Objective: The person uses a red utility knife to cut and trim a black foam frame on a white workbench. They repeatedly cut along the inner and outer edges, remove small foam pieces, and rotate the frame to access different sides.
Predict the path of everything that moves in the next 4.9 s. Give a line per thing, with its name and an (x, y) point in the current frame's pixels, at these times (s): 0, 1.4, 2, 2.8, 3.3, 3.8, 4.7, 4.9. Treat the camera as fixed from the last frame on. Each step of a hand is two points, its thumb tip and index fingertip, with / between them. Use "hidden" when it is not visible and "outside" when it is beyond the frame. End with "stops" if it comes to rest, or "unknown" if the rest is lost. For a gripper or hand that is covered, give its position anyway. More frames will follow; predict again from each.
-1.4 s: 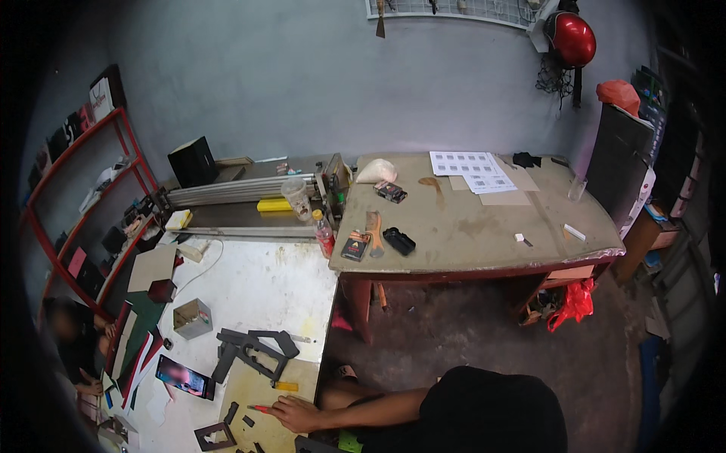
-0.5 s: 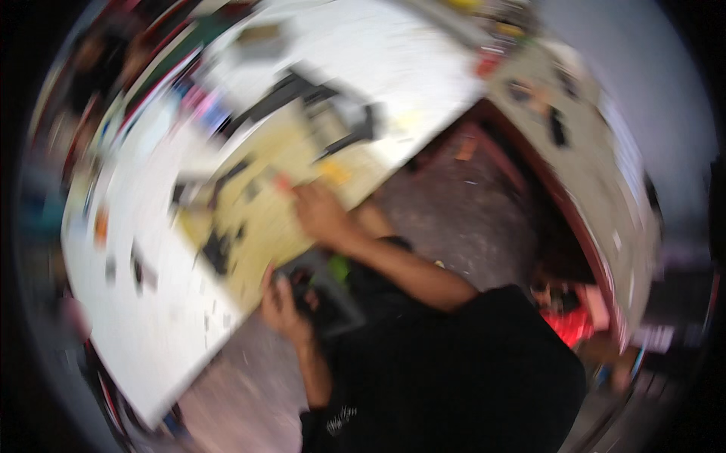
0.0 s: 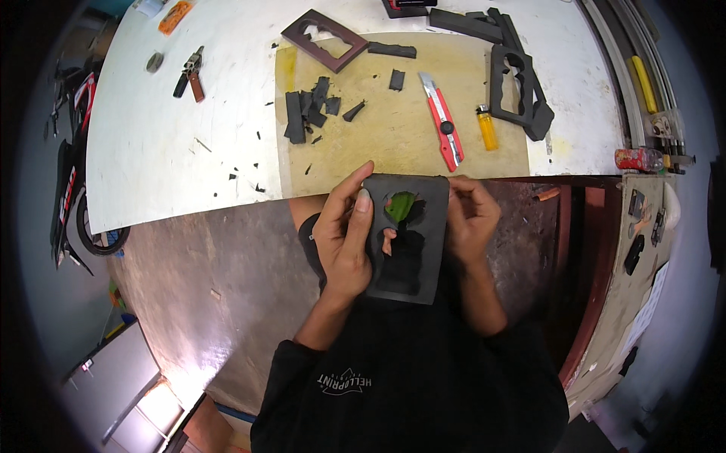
red utility knife: (441, 120) (452, 155) (450, 177) (485, 193) (461, 206) (470, 190) (484, 193) (456, 202)
black foam frame: (405, 239) (386, 223) (374, 222) (392, 224) (386, 222) (388, 221) (379, 130) (379, 134)
left hand: (360, 193)/(363, 161) (343, 184)/(345, 158) (344, 186)/(345, 174) (354, 184)/(354, 166) (349, 183)/(353, 168) (348, 185)/(351, 169) (357, 169)/(319, 145) (357, 167)/(319, 141)
right hand: (444, 188)/(442, 179) (454, 163)/(462, 149) (469, 198)/(460, 182) (505, 198)/(481, 157) (484, 213)/(456, 174) (487, 204)/(481, 176) (477, 212)/(497, 196) (451, 215)/(466, 201)

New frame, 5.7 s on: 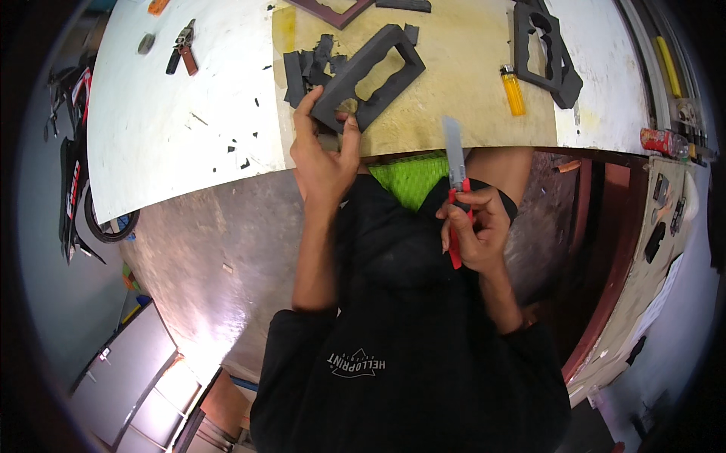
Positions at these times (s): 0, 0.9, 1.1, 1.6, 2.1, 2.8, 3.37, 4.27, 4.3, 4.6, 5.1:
red utility knife: (459, 193) (428, 172) (421, 156) (419, 153) (427, 147) (436, 148) (428, 144) (432, 125) (433, 124) (451, 129) (427, 183)
black foam frame: (370, 78) (371, 80) (371, 80) (377, 83) (378, 88) (382, 85) (379, 86) (380, 90) (380, 90) (374, 87) (361, 94)
left hand: (350, 119)/(322, 89) (340, 116)/(322, 84) (339, 116)/(321, 84) (341, 119)/(325, 85) (347, 120)/(330, 85) (356, 118)/(333, 81) (354, 114)/(332, 80) (356, 116)/(337, 81) (356, 116)/(337, 81) (359, 119)/(330, 88) (362, 123)/(322, 103)
right hand: (453, 211)/(456, 194) (441, 191)/(436, 166) (439, 175)/(431, 151) (442, 171)/(432, 149) (447, 168)/(441, 147) (469, 169)/(450, 145) (460, 162)/(442, 139) (475, 138)/(450, 120) (475, 137)/(450, 119) (487, 141)/(463, 121) (434, 199)/(432, 168)

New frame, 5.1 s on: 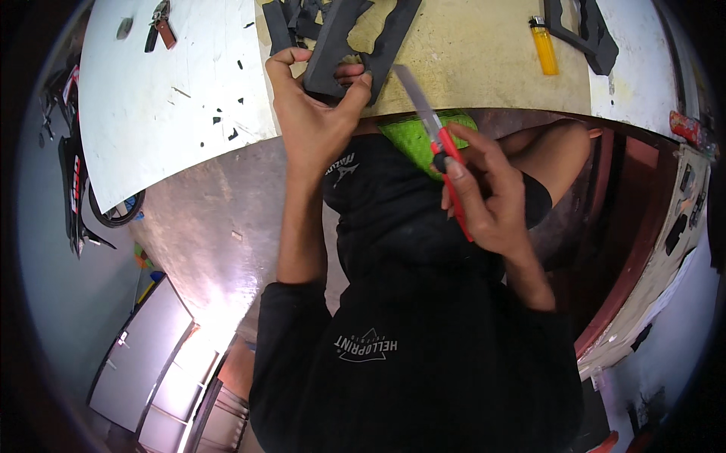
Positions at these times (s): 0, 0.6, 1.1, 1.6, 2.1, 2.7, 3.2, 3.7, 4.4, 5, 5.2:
red utility knife: (444, 144) (428, 140) (426, 142) (425, 142) (422, 141) (425, 153) (424, 145) (422, 157) (424, 161) (459, 165) (455, 160)
right hand: (451, 163)/(449, 127) (433, 163)/(433, 129) (431, 164)/(432, 130) (429, 167)/(431, 132) (423, 166)/(428, 130) (429, 177)/(431, 141) (426, 171)/(430, 138) (431, 180)/(427, 143) (432, 178)/(428, 143) (474, 177)/(467, 143) (468, 175)/(460, 139)

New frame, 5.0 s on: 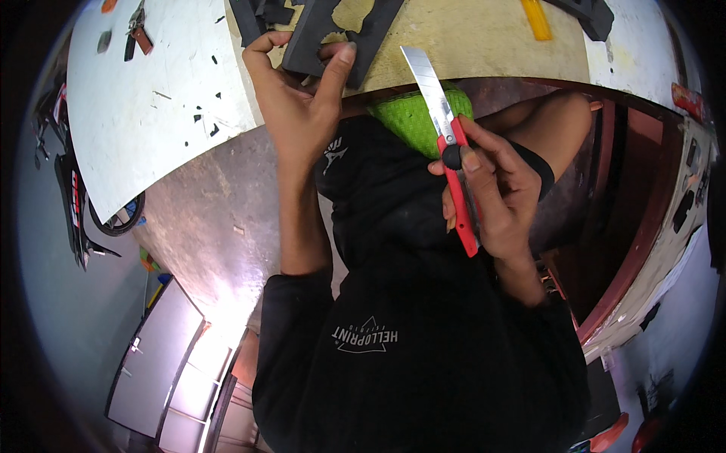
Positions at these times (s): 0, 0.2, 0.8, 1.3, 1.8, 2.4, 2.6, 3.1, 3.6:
red utility knife: (450, 145) (446, 140) (412, 142) (417, 148) (448, 138) (430, 114) (421, 101) (401, 85) (403, 97)
black foam frame: (343, 27) (343, 26) (344, 28) (353, 33) (372, 31) (369, 34) (371, 34) (365, 36) (362, 40)
left hand: (346, 53)/(292, 35) (351, 56)/(294, 34) (353, 57)/(297, 42) (364, 61)/(306, 45) (363, 72)/(318, 38) (367, 64)/(321, 21) (368, 63)/(319, 21) (368, 64)/(320, 40) (368, 67)/(321, 48)
right hand: (468, 157)/(458, 121) (461, 155)/(450, 117) (417, 160)/(418, 124) (426, 167)/(419, 131) (448, 166)/(454, 125) (434, 137)/(433, 97) (424, 123)/(422, 85) (405, 106)/(407, 69) (407, 120)/(411, 79)

